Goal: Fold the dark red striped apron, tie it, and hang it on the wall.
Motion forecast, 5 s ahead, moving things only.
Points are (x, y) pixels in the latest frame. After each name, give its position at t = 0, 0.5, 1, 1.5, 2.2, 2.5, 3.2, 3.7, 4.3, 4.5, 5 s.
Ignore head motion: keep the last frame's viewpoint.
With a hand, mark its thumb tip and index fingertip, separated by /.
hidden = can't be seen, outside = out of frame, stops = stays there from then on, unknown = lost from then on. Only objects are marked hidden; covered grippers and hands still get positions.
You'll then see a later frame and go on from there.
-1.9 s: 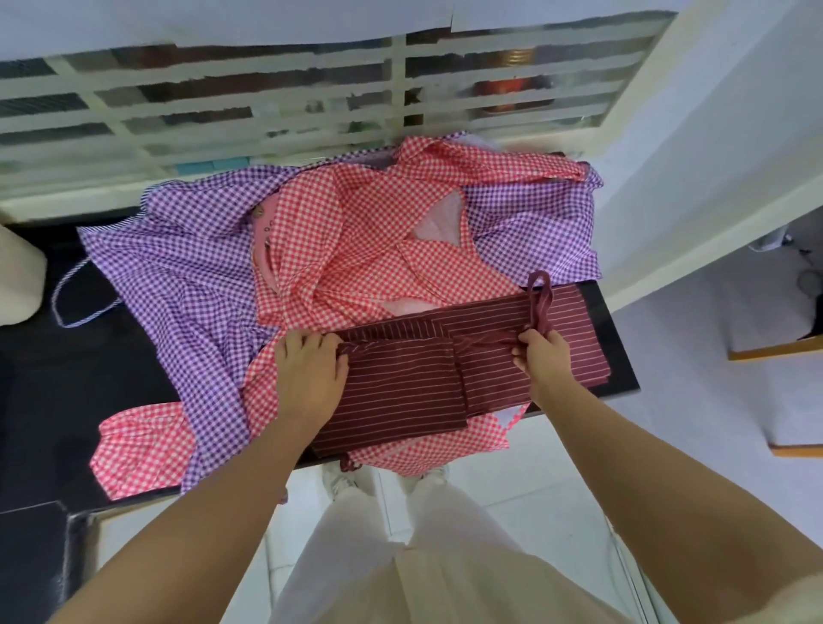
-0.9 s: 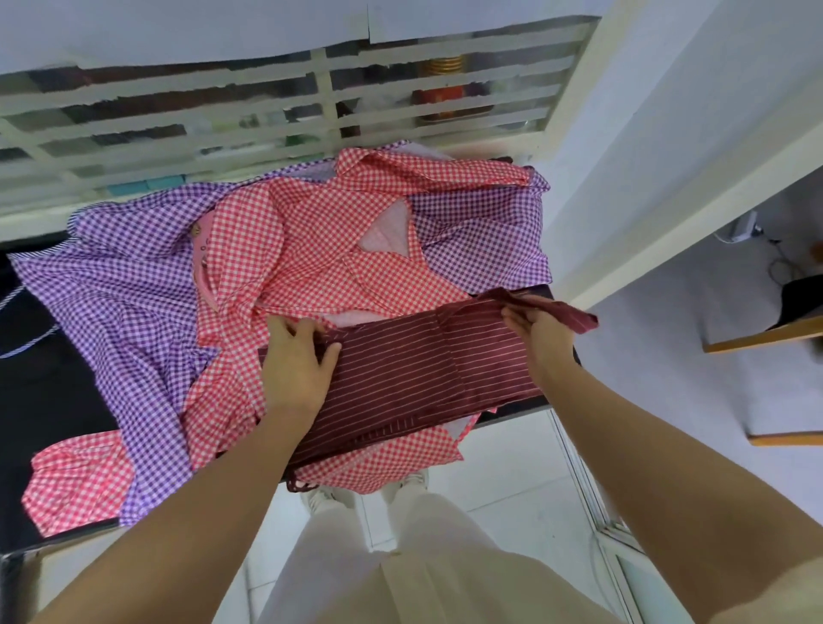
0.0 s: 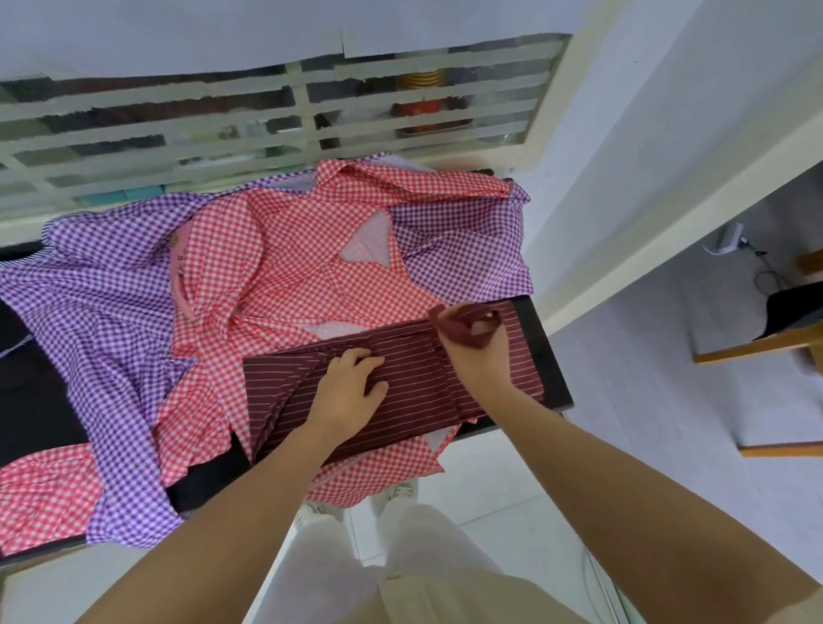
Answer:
dark red striped apron: (396, 380) (391, 383) (393, 387) (393, 387) (403, 383) (430, 369) (488, 349) (500, 354) (453, 360) (450, 360) (433, 361)
left hand: (386, 376)/(382, 353) (363, 384)/(340, 372) (296, 394)/(299, 378) (279, 413)/(279, 381) (338, 420)/(335, 378) (417, 410)/(414, 381) (455, 332)/(435, 296) (467, 325)/(436, 322) (404, 342)/(386, 332) (415, 356)/(393, 321) (446, 394)/(416, 337)
right hand: (441, 320)/(450, 314) (404, 345)/(387, 319) (412, 341)/(422, 332) (380, 367)/(378, 345) (326, 366)/(333, 367) (409, 391)/(393, 388) (528, 325)/(512, 338) (551, 344)/(543, 344) (516, 336)/(514, 333) (500, 321)/(505, 301) (451, 356)/(467, 320)

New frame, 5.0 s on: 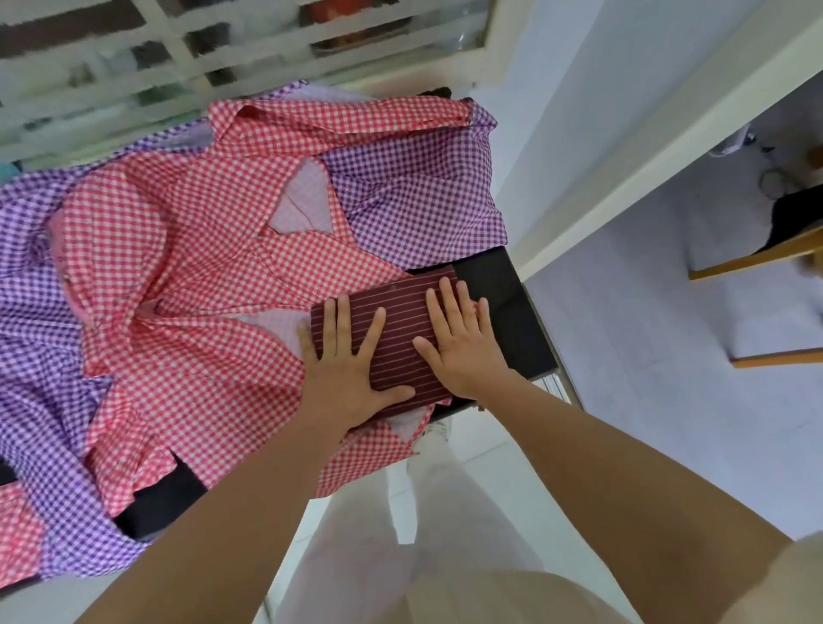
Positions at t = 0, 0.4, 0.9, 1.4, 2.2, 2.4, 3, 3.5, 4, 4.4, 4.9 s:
dark red striped apron: (396, 341) (399, 347) (406, 370) (404, 395) (342, 443) (179, 285) (293, 356) (288, 342) (292, 335) (282, 322) (264, 318)
left hand: (412, 380)/(375, 314) (350, 354)/(314, 336) (369, 363)/(375, 326) (327, 424)/(347, 388) (256, 454)/(244, 423) (155, 381)/(80, 333) (292, 450)/(282, 391) (265, 390)/(245, 412) (285, 400)/(279, 358) (265, 352)/(260, 330) (260, 328)/(207, 319)
right hand: (416, 335)/(432, 288) (449, 327)/(477, 307) (411, 335)/(429, 257) (431, 353)/(431, 341) (407, 418)/(382, 386) (316, 313)/(294, 255) (360, 392)/(344, 366) (339, 348)/(361, 359) (334, 333)/(356, 320) (314, 338)/(316, 308) (295, 313)/(279, 268)

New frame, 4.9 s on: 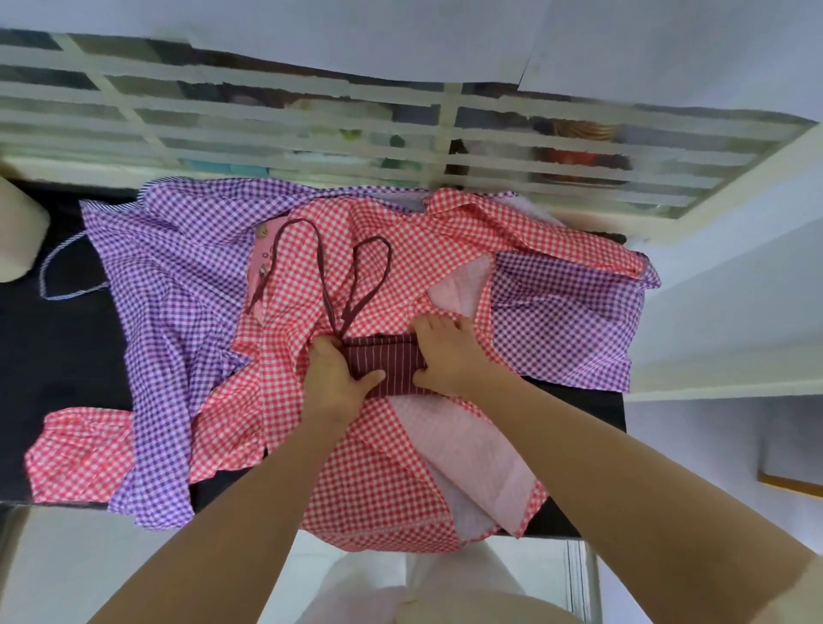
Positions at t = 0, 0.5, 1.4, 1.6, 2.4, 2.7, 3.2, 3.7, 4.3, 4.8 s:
dark red striped apron: (386, 364) (412, 341) (430, 582) outside outside outside outside (439, 544) (425, 415) (409, 433)
left hand: (381, 373)/(339, 345) (388, 334)/(389, 350) outside/(444, 561) outside outside outside outside (423, 474)/(432, 504) (403, 400)/(379, 433) (425, 405)/(428, 418)
right hand: (414, 371)/(415, 324) (410, 349)/(416, 331) (509, 503)/(485, 470) (507, 570)/(505, 565) outside outside (504, 621)/(508, 587) (447, 550)/(437, 516) (434, 389)/(451, 400) (440, 436)/(446, 447)

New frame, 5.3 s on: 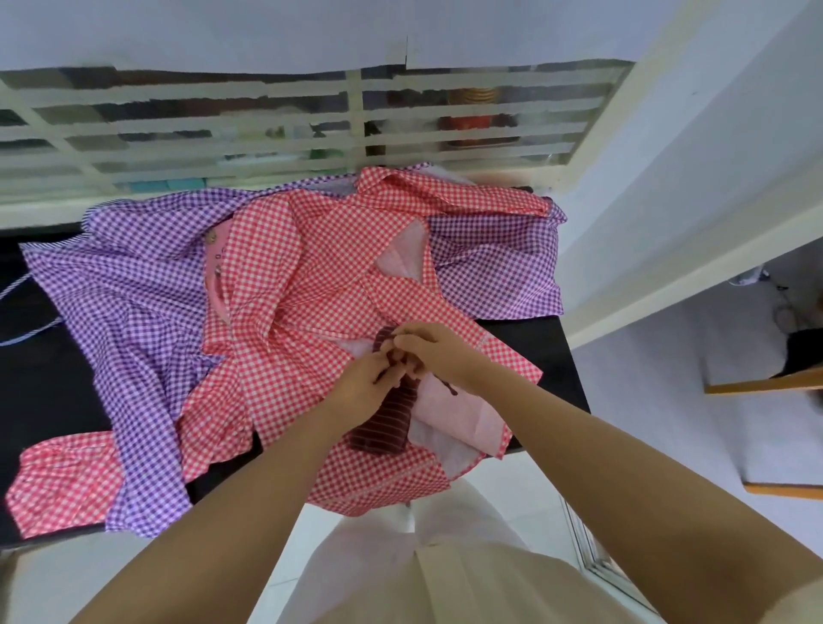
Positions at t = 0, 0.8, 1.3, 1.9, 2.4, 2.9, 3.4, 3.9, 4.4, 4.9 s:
left hand: (399, 362)/(404, 375) (376, 353)/(377, 345) (370, 375)/(371, 341) (389, 381)/(378, 375) (357, 375)/(359, 380) (356, 371)/(361, 377) (369, 340)/(386, 349) (396, 346)/(404, 364) (376, 345)/(388, 352) (387, 365)/(384, 348)
right hand: (399, 339)/(385, 348) (395, 371)/(389, 359) (389, 365)/(386, 363) (390, 365)/(386, 370) (413, 358)/(409, 358) (432, 364)/(424, 367) (424, 365)/(419, 368) (399, 336)/(393, 328) (406, 356)/(406, 354) (396, 374)/(394, 373)

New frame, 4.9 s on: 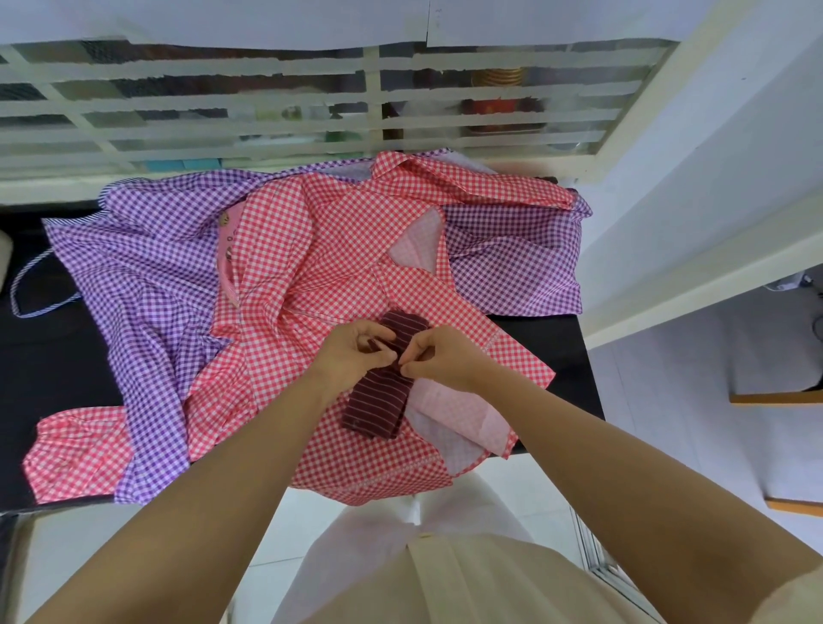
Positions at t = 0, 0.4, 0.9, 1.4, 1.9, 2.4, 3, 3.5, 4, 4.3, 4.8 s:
dark red striped apron: (386, 373) (387, 375) (385, 379) (396, 371) (390, 365) (368, 350) (522, 322) (556, 246) (378, 139) outside hidden
left hand: (394, 357)/(392, 340) (386, 356)/(397, 339) (386, 349)/(384, 345) (386, 358)/(375, 356) (349, 361)/(346, 370) (376, 339)/(383, 336) (507, 314)/(517, 340) (562, 212)/(578, 263) (340, 102)/(349, 126) outside unknown
right hand: (403, 366)/(401, 366) (417, 353)/(398, 336) (403, 345)/(395, 356) (403, 351)/(410, 357) (415, 350)/(412, 358) (402, 331)/(391, 310) (504, 307)/(521, 283) (624, 206)/(605, 185) (437, 80)/(403, 66) outside unknown

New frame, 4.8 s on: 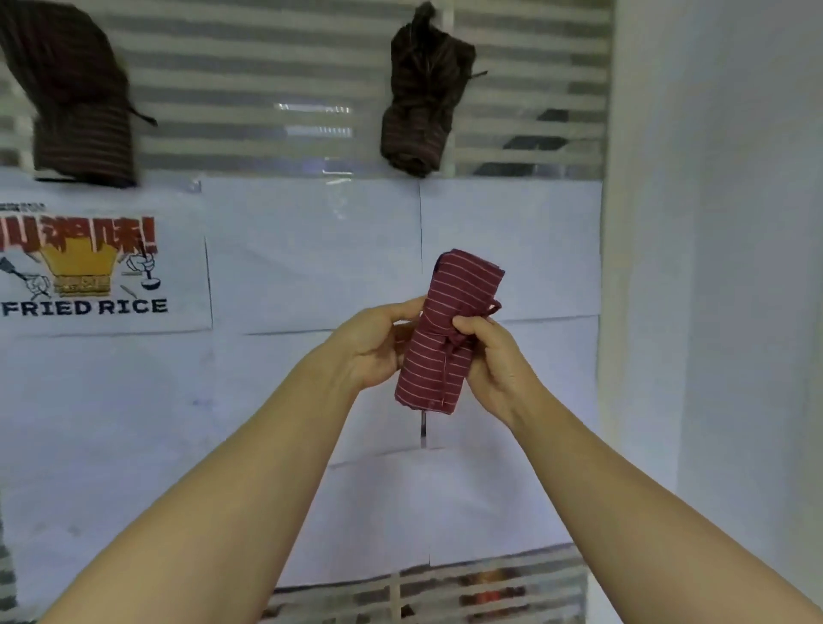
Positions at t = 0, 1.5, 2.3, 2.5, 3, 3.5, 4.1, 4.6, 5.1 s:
dark red striped apron: (447, 331) outside hidden hidden hidden hidden hidden hidden hidden
left hand: (431, 309)/(444, 309) outside unknown
right hand: (450, 323)/(441, 309) outside unknown

